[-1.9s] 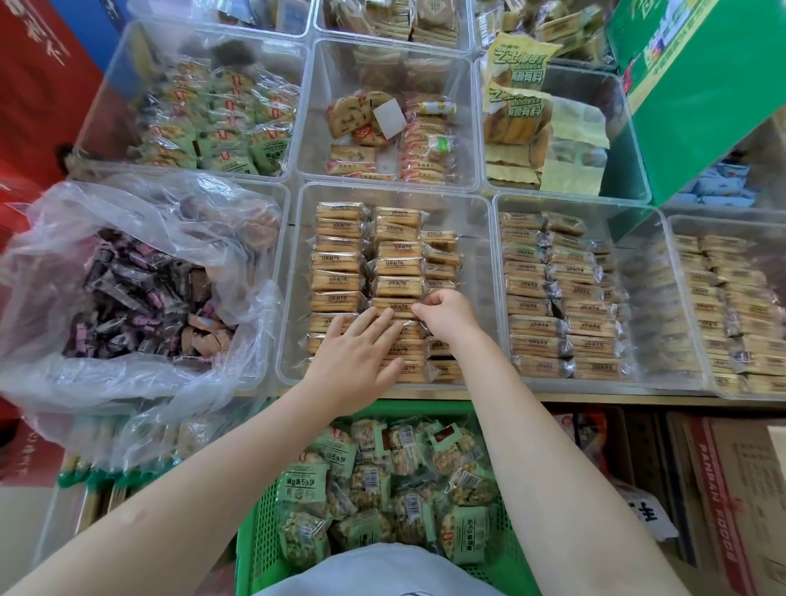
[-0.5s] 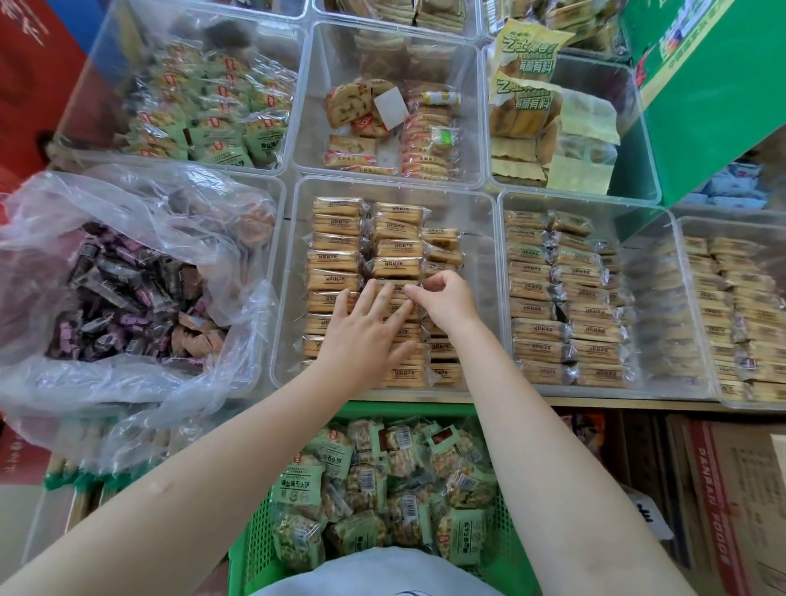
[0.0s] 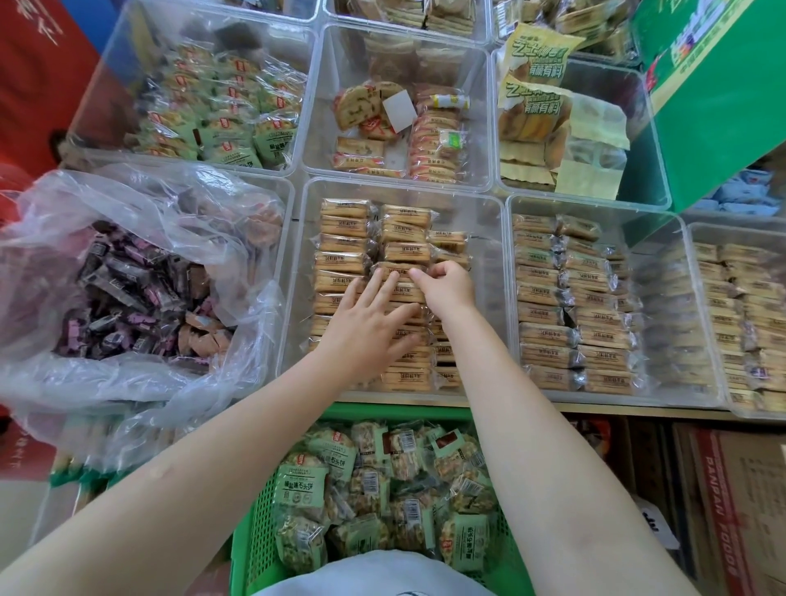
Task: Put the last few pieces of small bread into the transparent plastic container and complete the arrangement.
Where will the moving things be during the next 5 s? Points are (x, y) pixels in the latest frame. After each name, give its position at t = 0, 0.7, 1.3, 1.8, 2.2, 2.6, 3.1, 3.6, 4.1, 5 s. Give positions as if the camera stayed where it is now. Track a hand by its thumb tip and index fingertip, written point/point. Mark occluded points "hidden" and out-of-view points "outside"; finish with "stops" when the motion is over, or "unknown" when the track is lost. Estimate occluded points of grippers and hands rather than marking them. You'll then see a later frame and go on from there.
left hand: (419, 331)/(416, 299) (418, 326)/(417, 297) (419, 317)/(421, 277) (419, 306)/(413, 264) (420, 285)/(406, 248) (418, 280)/(406, 248) (416, 282)/(405, 254) (417, 282)/(405, 254) (419, 292)/(407, 244) (413, 357)/(416, 314)
right hand: (412, 266)/(424, 270) (421, 264)/(434, 265) (414, 246)/(424, 253) (416, 247)/(431, 256) (405, 224)/(416, 234) (418, 231)/(425, 239) (426, 223)/(429, 234) (414, 232)/(424, 221) (421, 229)/(431, 224) (406, 361)/(424, 355)

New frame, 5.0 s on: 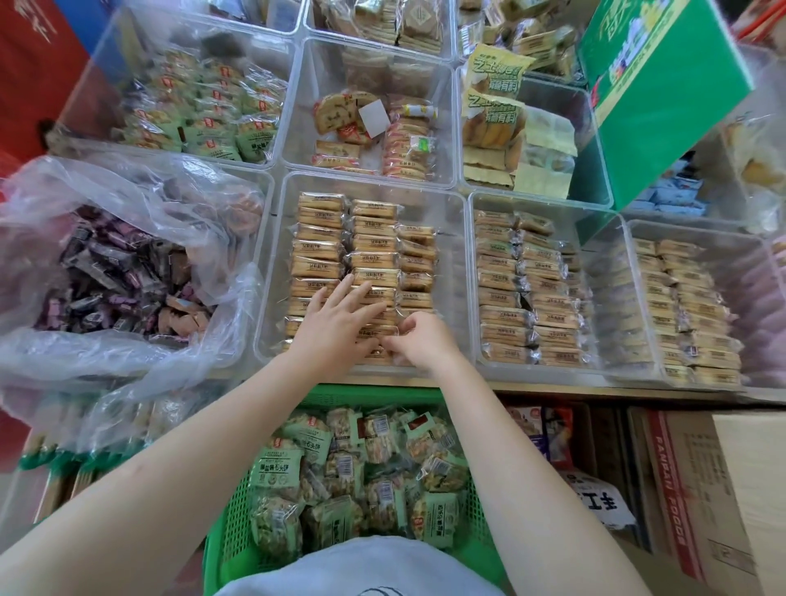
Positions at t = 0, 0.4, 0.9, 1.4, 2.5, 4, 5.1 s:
left hand: (383, 334)/(386, 297) (376, 330)/(386, 300) (370, 320)/(368, 279) (372, 321)/(372, 280) (366, 316)/(358, 292) stops
right hand: (376, 339)/(393, 334) (380, 336)/(389, 354) (377, 275)/(396, 283) (408, 256)/(402, 261) (384, 244)/(396, 249) (355, 251)/(361, 221) (384, 253)/(400, 247)

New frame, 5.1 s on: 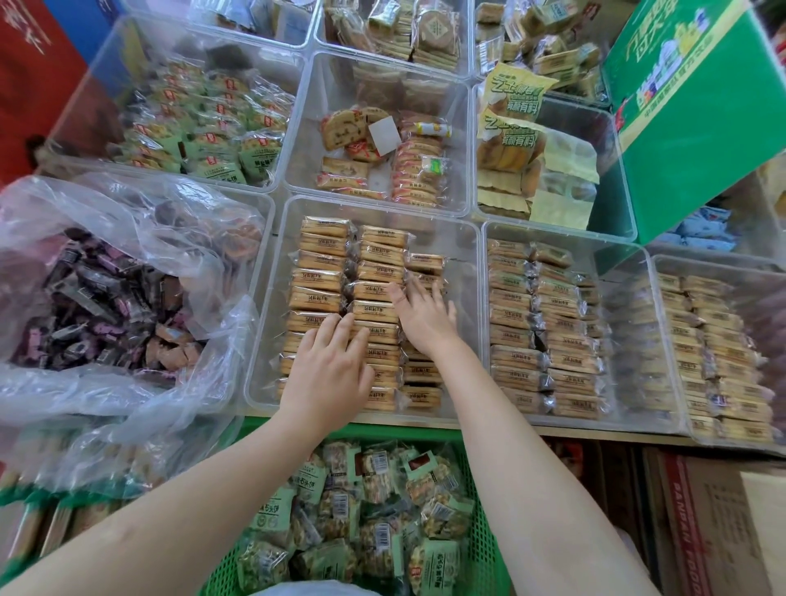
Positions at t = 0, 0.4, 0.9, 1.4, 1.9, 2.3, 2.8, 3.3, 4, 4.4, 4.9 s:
right hand: (389, 286)/(407, 276) (400, 280)/(402, 277) (416, 263)/(436, 268) (405, 269)/(441, 269) (398, 283)/(429, 269) (395, 289)/(424, 267) (388, 282)/(406, 272) (390, 306)/(413, 288) (387, 297)/(405, 288) (388, 293)/(404, 295) (396, 284)/(415, 276)

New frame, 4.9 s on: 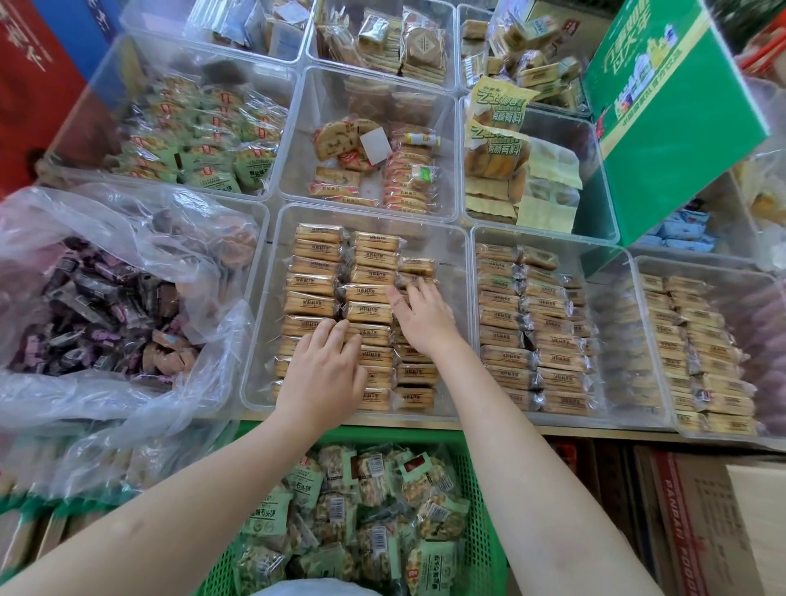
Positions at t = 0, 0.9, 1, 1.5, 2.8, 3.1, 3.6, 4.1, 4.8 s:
right hand: (388, 288)/(407, 280) (379, 333)/(405, 314) (378, 327)/(400, 311) (382, 312)/(393, 307) (376, 371)/(401, 360) (374, 370)/(398, 358) (370, 384)/(402, 386) (364, 398)/(407, 373) (366, 375)/(423, 350)

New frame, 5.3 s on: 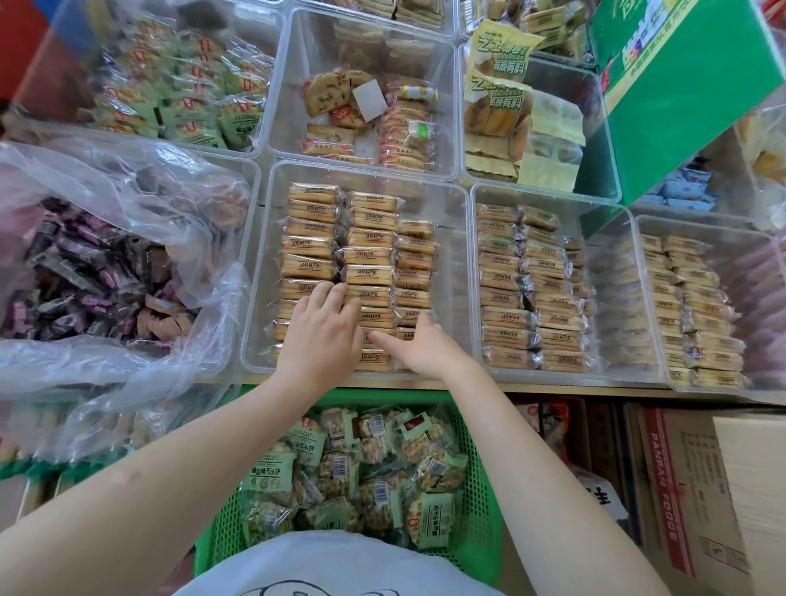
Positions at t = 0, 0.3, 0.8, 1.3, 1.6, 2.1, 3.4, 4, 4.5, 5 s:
left hand: (355, 323)/(349, 308) (354, 323)/(350, 305) (350, 326)/(346, 292) (346, 324)/(345, 294) (344, 323)/(345, 296) (346, 323)/(345, 293) (345, 323)/(345, 292) (345, 324)/(342, 299) stops
right hand: (368, 332)/(423, 307) (373, 337)/(419, 301) (373, 365)/(403, 348) (372, 317)/(400, 300) (378, 275)/(405, 278) (374, 264)/(394, 264) (366, 220)/(400, 224) (350, 238)/(402, 224) (349, 225)/(396, 225) (352, 209)/(399, 219)

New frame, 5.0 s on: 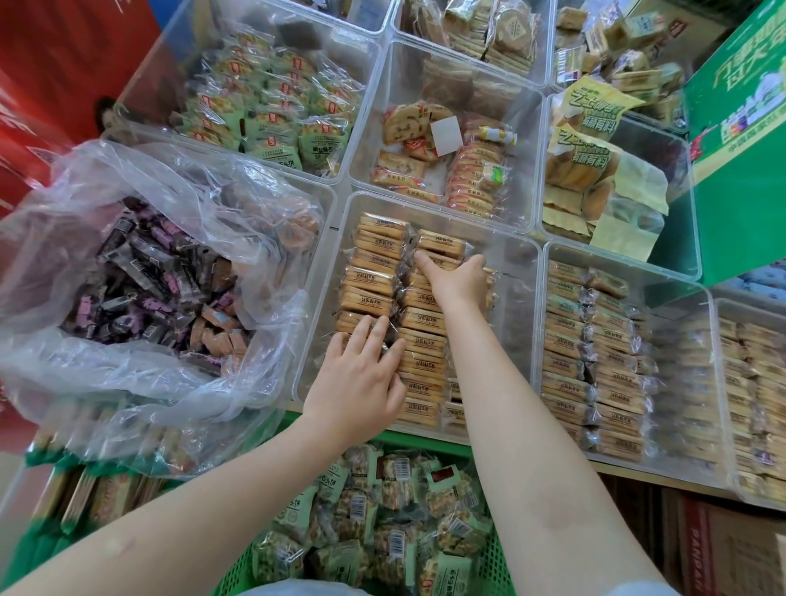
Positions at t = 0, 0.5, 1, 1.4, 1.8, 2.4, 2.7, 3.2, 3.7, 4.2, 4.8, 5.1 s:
left hand: (397, 374)/(393, 345) (399, 373)/(397, 337) (372, 376)/(371, 339) (378, 429)/(371, 366) (386, 428)/(368, 382) (505, 392)/(503, 360) (588, 389)/(579, 339) (584, 388)/(578, 356) (586, 339)/(567, 297) (581, 327)/(575, 284) (580, 328)/(575, 284) (580, 327)/(572, 279)
right hand: (420, 249)/(463, 264) (466, 297)/(478, 286) (402, 345)/(432, 302) (395, 411)/(408, 368) (395, 413)/(402, 392) (605, 406)/(582, 398) (636, 401)/(637, 365) (623, 403)/(618, 376) (625, 326)/(623, 297) (615, 288)/(606, 281) (600, 278)/(586, 275) (599, 272)/(598, 274)

